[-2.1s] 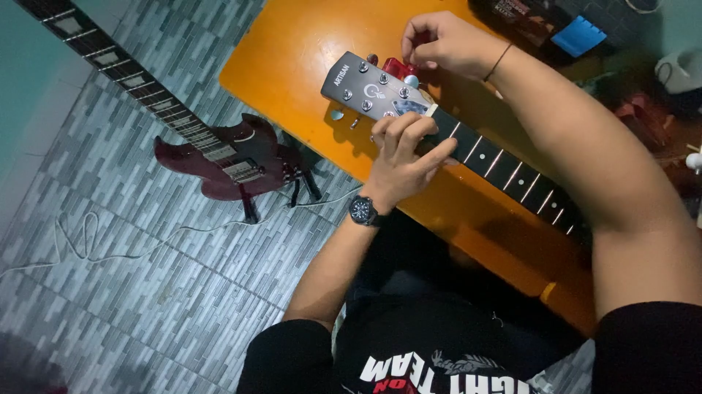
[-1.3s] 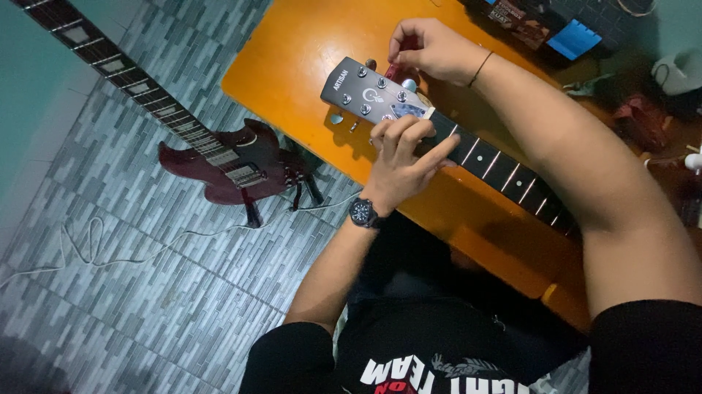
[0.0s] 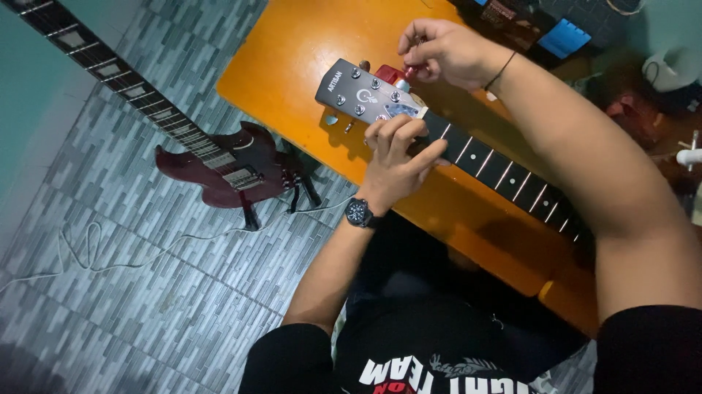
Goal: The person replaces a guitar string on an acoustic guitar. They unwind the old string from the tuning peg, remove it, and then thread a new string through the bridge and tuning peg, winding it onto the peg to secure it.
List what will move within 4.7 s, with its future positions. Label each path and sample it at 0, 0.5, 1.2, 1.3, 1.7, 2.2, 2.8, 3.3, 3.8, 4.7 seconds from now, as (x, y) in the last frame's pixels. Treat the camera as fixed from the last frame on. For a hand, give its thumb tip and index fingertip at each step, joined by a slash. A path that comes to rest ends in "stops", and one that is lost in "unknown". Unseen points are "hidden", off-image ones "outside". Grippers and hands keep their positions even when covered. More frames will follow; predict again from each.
red string winder: (396, 73) (392, 71) (397, 71) (397, 70) (397, 71) (393, 65) (387, 52) (417, 20) (451, 50) (458, 74)
left hand: (447, 156)/(440, 146) (444, 157)/(444, 142) (445, 155)/(446, 138) (445, 154)/(447, 135) (444, 151)/(449, 133) (446, 156)/(443, 144) (444, 153)/(445, 139) (447, 157)/(452, 133) (447, 158)/(455, 131) (448, 161)/(456, 138)
right hand: (409, 60)/(402, 51) (401, 63)/(397, 55) (404, 53)/(396, 47) (404, 53)/(395, 46) (404, 59)/(400, 51) (385, 54)/(385, 48) (389, 35)/(386, 30) (438, 8)/(425, 11) (471, 38)/(465, 34) unknown

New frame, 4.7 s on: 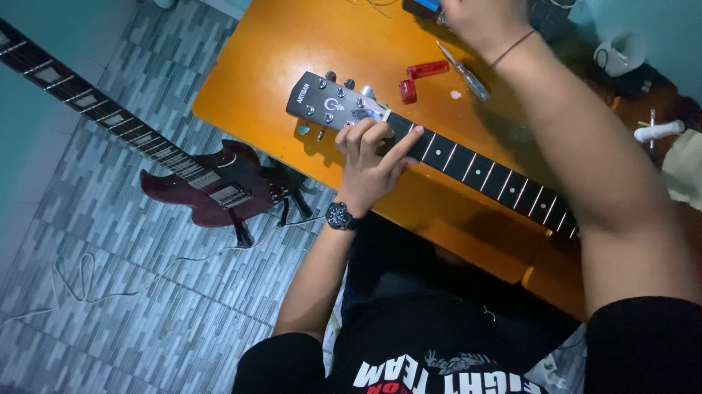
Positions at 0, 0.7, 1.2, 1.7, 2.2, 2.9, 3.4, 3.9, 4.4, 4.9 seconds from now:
new guitar string: hidden hidden (572, 116) (617, 286) (671, 331) (629, 306) (637, 302) (624, 295) (590, 287) (607, 294)
left hand: (414, 155)/(418, 132) (415, 165)/(419, 135) (428, 164)/(438, 147) (627, 279)/(637, 285) (655, 325)/(656, 323) (614, 301)/(618, 289) (614, 316)/(619, 305) (602, 302)/(606, 289) (566, 295)/(577, 264) (578, 306)/(595, 280)

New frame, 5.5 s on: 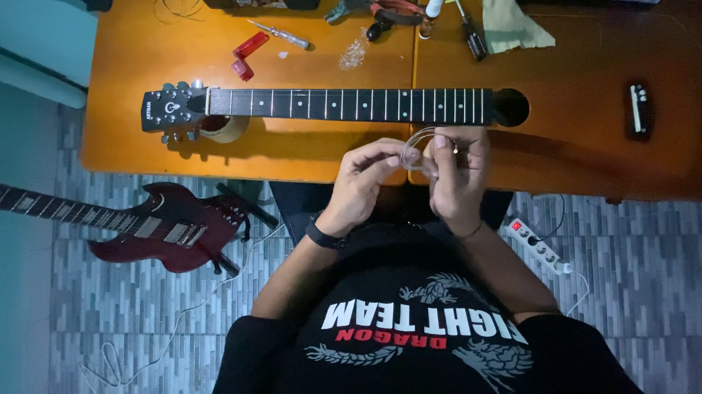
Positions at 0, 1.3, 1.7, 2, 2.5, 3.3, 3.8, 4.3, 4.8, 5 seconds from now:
new guitar string: (423, 146) (427, 166) (454, 154) (508, 103) (445, 120) (423, 135) (416, 137) (400, 138) (428, 152) (428, 158)
left hand: (406, 159)/(415, 150) (383, 132)/(389, 149) (347, 131)/(348, 93) (448, 199)/(437, 124) (414, 169)/(415, 173) (378, 160)/(371, 169) (355, 148)/(352, 161) (323, 133)/(336, 130) (397, 207)/(410, 211) (404, 222)/(417, 232)
right hand: (441, 139)/(442, 130) (449, 149)/(458, 123) (499, 134)/(480, 135) (506, 130)/(461, 137) (543, 108)/(501, 99) (533, 112)/(508, 110) (534, 114)/(510, 99) (467, 152)/(458, 144) (472, 114)/(471, 114) (468, 112)/(468, 115)

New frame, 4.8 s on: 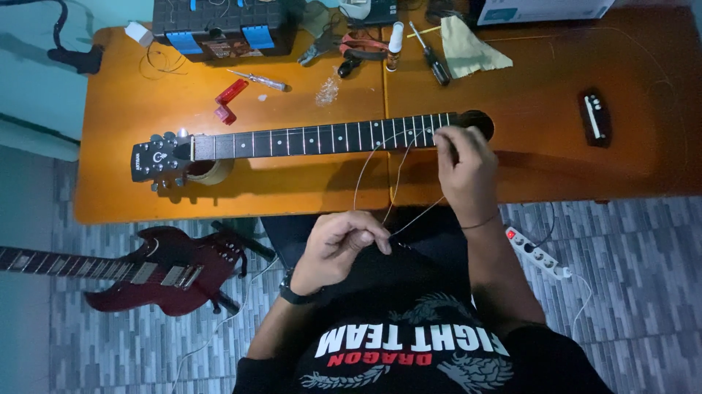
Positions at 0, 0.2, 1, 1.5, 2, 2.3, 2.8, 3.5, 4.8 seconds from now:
new guitar string: (399, 175) (399, 182) (418, 179) (402, 170) (392, 159) (424, 208) (403, 186) (365, 313) (400, 113)
left hand: (373, 232)/(385, 235) (379, 246)/(393, 254) (337, 182)/(333, 172) (235, 184)/(237, 187) (232, 182)/(228, 173) (361, 188)/(367, 168) (342, 160)/(347, 162) (321, 170)/(324, 193) (189, 73)/(186, 87)
right hand: (438, 135)/(437, 135) (435, 134)/(435, 136) (564, 135)/(554, 138) (668, 139)/(669, 122) (623, 165)/(633, 151) (547, 159)/(557, 130) (491, 171)/(483, 147) (409, 206)/(406, 215) (566, 120)/(567, 124)

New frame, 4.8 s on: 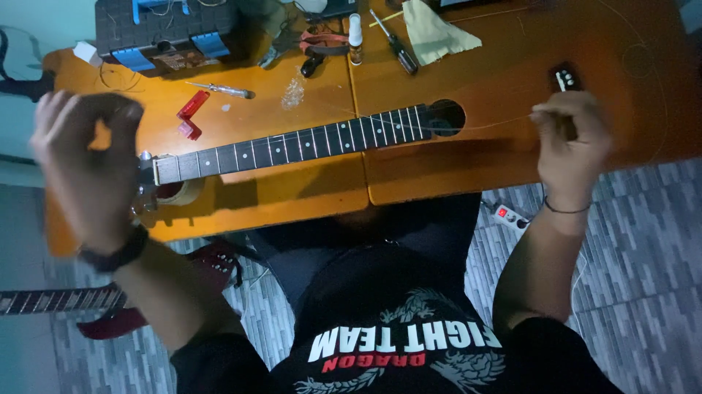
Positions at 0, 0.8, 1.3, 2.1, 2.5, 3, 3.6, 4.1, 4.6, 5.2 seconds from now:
new guitar string: (362, 118) (319, 66) (244, 86) (277, 75) (395, 89) (571, 83) (554, 85) (553, 81) (561, 81) (563, 83)
white bridge pin: hidden hidden hidden hidden (564, 84) (620, 90) (579, 82) (573, 76) (573, 78) hidden
left hand: (133, 101)/(132, 117) (312, 71)/(317, 73) (285, 87)/(296, 73) (339, 70)/(349, 66) (492, 76)/(501, 75) (566, 80)/(570, 80) (548, 85)/(551, 85) (546, 84)/(550, 84) (550, 86)/(556, 79) (547, 89)/(556, 81)
right hand: (537, 106)/(538, 110) (332, 47)/(335, 48) outside unknown

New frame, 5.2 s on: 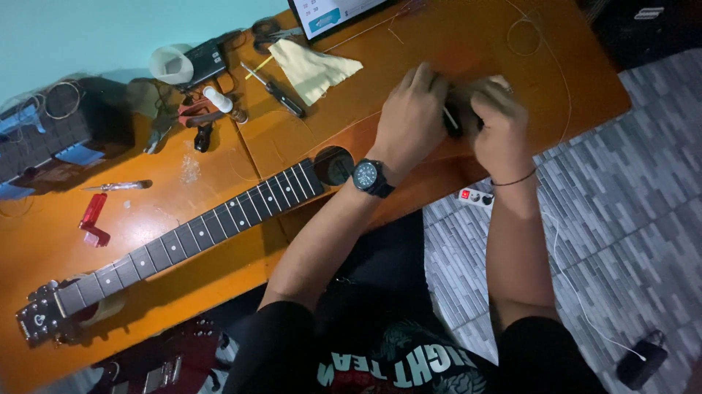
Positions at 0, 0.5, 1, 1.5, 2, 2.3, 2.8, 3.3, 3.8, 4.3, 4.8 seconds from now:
new guitar string: (448, 92) (447, 93) (449, 97) (449, 96) (445, 97) (432, 102) (347, 141) (118, 270) (11, 348) outside outside
left hand: (434, 102)/(440, 92) (434, 103)/(440, 96) (434, 106)/(443, 94) (432, 100)/(439, 97) (427, 101)/(437, 91) (417, 104)/(422, 98) (254, 159)/(270, 165) outside/(12, 330) outside outside outside
right hand: (467, 98)/(461, 104) (464, 102)/(458, 97) (464, 102)/(457, 94) (463, 102)/(454, 93) (473, 113)/(458, 100) (472, 110)/(455, 107) (428, 123)/(415, 127) (215, 223)/(212, 221) (44, 328)/(47, 328) outside outside/(2, 324)

